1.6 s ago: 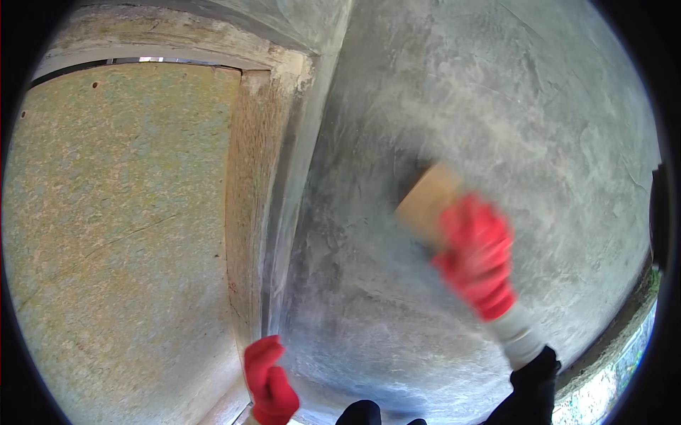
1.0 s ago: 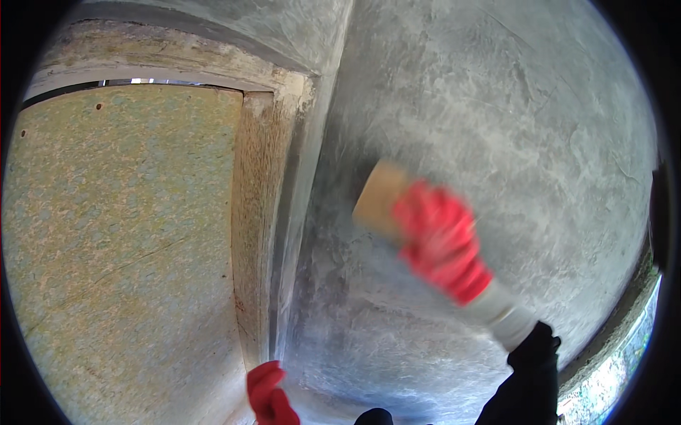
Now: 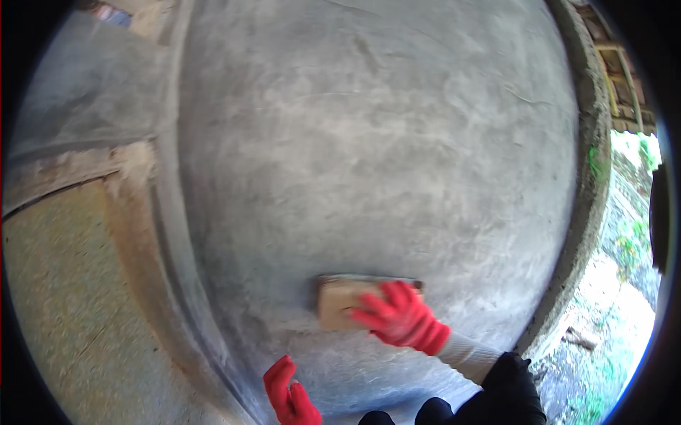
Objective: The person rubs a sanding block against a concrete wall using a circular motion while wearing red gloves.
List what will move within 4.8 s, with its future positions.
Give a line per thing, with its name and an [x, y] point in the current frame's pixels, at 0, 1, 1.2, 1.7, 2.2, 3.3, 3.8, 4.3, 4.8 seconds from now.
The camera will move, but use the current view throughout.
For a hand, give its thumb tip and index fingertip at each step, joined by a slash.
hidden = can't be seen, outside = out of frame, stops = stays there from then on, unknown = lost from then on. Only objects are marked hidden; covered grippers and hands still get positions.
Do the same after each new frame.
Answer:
tan rectangular sanding block: [365, 303] [539, 193] [491, 303] [496, 273] [547, 172] [565, 170] [480, 263] [421, 249] [467, 53]
left hand: [298, 385]/[291, 364] [384, 272]/[373, 246] [379, 272]/[369, 243] [380, 272]/[368, 245] [388, 269]/[378, 242] [392, 275]/[384, 252] [354, 292]/[340, 269] [401, 306]/[393, 277] [364, 334]/[356, 308]
right hand: [373, 319]/[359, 301] [524, 221]/[547, 189] [487, 320]/[493, 301] [491, 297]/[503, 270] [533, 191]/[554, 163] [562, 173]/[576, 157] [488, 284]/[484, 261] [434, 274]/[417, 251] [457, 71]/[472, 38]

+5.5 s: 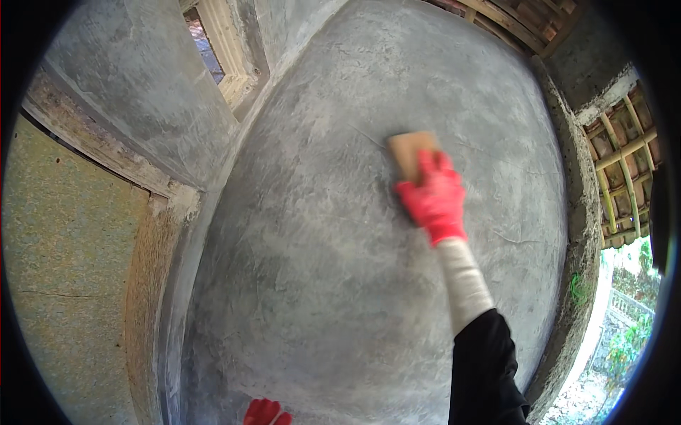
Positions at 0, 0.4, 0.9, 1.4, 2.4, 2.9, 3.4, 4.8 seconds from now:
tan rectangular sanding block: [418, 165] [352, 308] [263, 379] [224, 329] [430, 417] outside outside outside
left hand: outside/[287, 409] outside/[244, 419] outside outside outside outside outside/[390, 401] [383, 417]/[377, 397]
right hand: [406, 184]/[424, 149] [369, 339]/[350, 300] [279, 400]/[250, 379] [228, 342]/[219, 321] outside/[447, 415] outside outside outside

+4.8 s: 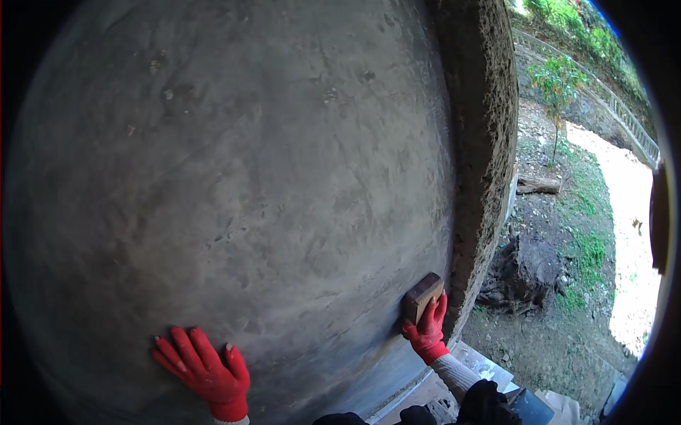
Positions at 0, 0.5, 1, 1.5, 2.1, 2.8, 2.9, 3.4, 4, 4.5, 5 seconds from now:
tan rectangular sanding block: [422, 299] [425, 307] [424, 250] [438, 211] [437, 217] [434, 255] [427, 301] [433, 242] [434, 210] [436, 222] [435, 285]
left hand: [227, 343]/[191, 325] [229, 352]/[189, 333] [209, 349]/[177, 328] [222, 347]/[192, 329] [220, 350]/[189, 335] [215, 350]/[184, 333] [220, 346]/[189, 328] [213, 350]/[184, 332] [215, 348]/[189, 331] [215, 344]/[189, 324] [216, 364]/[186, 346]
right hand: [404, 321]/[435, 294] [404, 328]/[436, 307] [403, 279]/[440, 245] [417, 237]/[453, 195] [418, 250]/[451, 209] [413, 282]/[447, 251] [408, 322]/[438, 300] [414, 267]/[447, 234] [415, 236]/[449, 197] [415, 247]/[448, 207] [415, 312]/[445, 283]

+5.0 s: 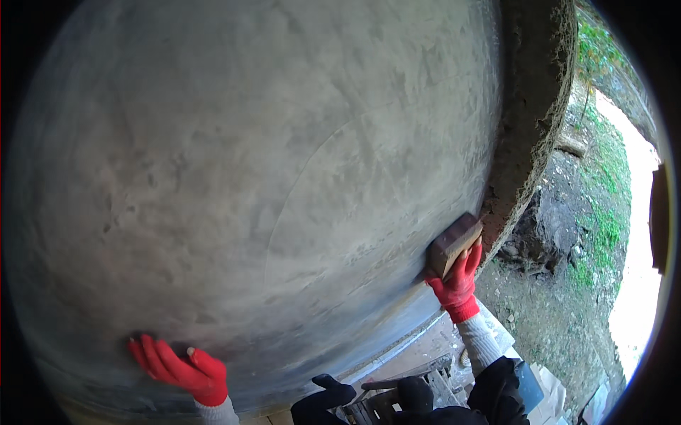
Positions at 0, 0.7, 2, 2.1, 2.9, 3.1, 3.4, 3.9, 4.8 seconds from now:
tan rectangular sanding block: [453, 245] [466, 162] [469, 154] [469, 141] [461, 212] [451, 244] [467, 161] [467, 164] [455, 218]
left hand: [186, 350]/[150, 334] [186, 332]/[158, 314] [200, 330]/[178, 313] [199, 331]/[177, 314] [202, 329]/[181, 311] [203, 328]/[182, 310] stops
right hand: [426, 272]/[466, 247] [436, 201]/[484, 158] [447, 204]/[492, 164] [447, 186]/[494, 143] [435, 236]/[483, 203] [431, 260]/[469, 232] [439, 196]/[492, 151] [440, 197]/[496, 147] [427, 242]/[476, 209]

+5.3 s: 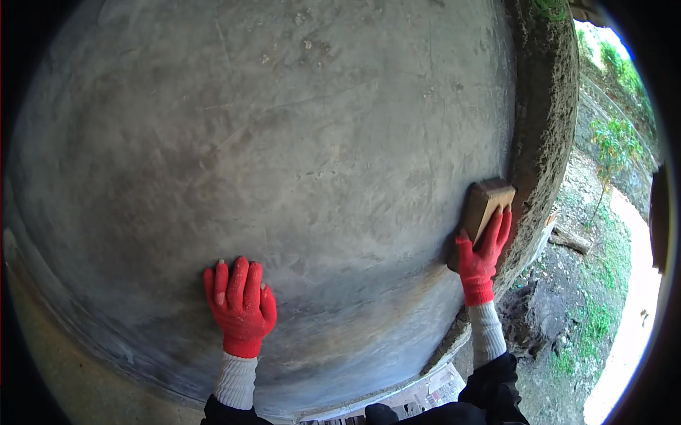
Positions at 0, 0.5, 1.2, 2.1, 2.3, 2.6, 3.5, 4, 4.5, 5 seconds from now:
tan rectangular sanding block: [483, 217] [468, 254] [481, 239] [445, 296] [479, 230] [436, 300] [442, 240] [415, 273] [390, 309] [369, 317]
left hand: [260, 285]/[251, 263] [257, 288]/[244, 266] [253, 289]/[241, 268] [267, 284]/[264, 263] [268, 287]/[266, 268] [264, 291]/[260, 273] [261, 291]/[257, 273] [265, 291]/[261, 273] [271, 286]/[268, 266] [275, 343]/[267, 324]
right hand: [458, 237]/[498, 212] [447, 272]/[487, 248] [456, 254]/[497, 233] [429, 304]/[461, 284] [454, 246]/[494, 221] [421, 313]/[452, 295] [418, 269]/[456, 238] [392, 299]/[421, 275] [374, 326]/[396, 308] [363, 332]/[372, 317]

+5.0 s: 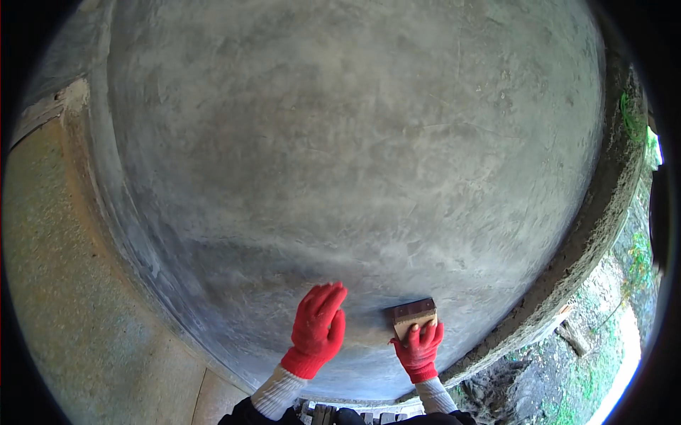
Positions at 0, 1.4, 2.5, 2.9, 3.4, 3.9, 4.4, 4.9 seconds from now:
tan rectangular sanding block: [413, 319] [406, 261] [347, 274] [318, 312] [302, 315] [277, 312] [271, 311] [254, 309]
left hand: [341, 309]/[347, 288] [340, 337]/[343, 307] [358, 301]/[349, 281] [332, 320]/[328, 307] [317, 326]/[301, 314] [296, 321]/[270, 309] [286, 320]/[267, 309] [275, 315]/[245, 305]
right hand: [397, 331]/[421, 318] [376, 292]/[408, 258] [373, 307]/[381, 276] [368, 294]/[374, 265] [386, 272]/[396, 246] [382, 272]/[389, 248] [377, 269]/[383, 247] [375, 270]/[375, 252]

